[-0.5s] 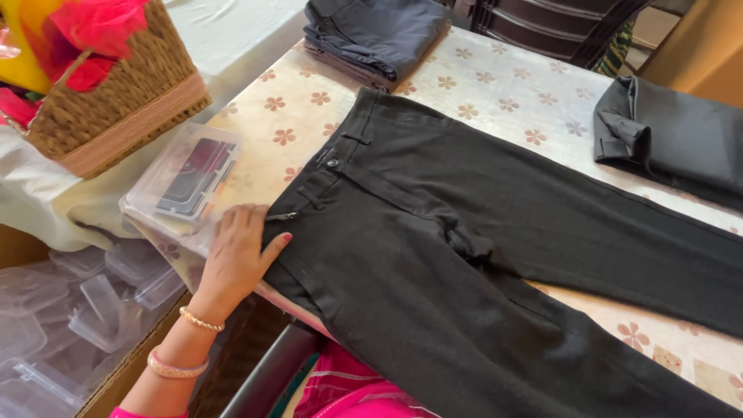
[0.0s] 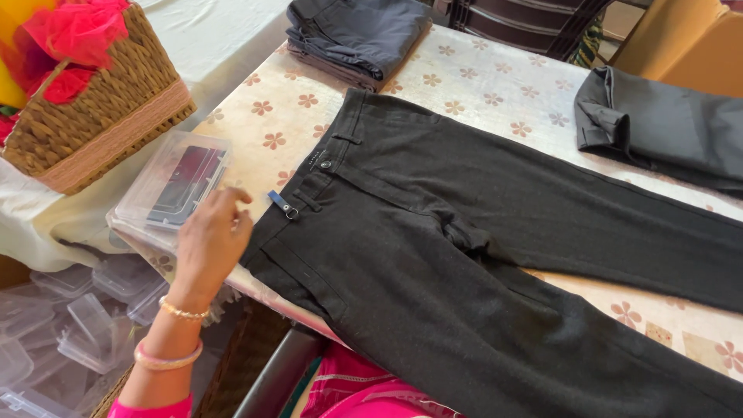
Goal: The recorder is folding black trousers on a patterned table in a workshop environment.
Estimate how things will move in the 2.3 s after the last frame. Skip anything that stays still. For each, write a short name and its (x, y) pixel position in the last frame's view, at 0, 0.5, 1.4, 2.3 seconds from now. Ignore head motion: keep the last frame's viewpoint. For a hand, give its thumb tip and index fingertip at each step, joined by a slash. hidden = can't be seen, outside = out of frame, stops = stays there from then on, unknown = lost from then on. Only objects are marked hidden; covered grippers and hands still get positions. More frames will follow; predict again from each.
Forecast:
black trousers: (493, 255) (500, 265) (516, 263) (512, 266)
left hand: (244, 212)/(245, 200) (286, 212)/(303, 197) (502, 302)/(533, 286) (472, 266)/(474, 249)

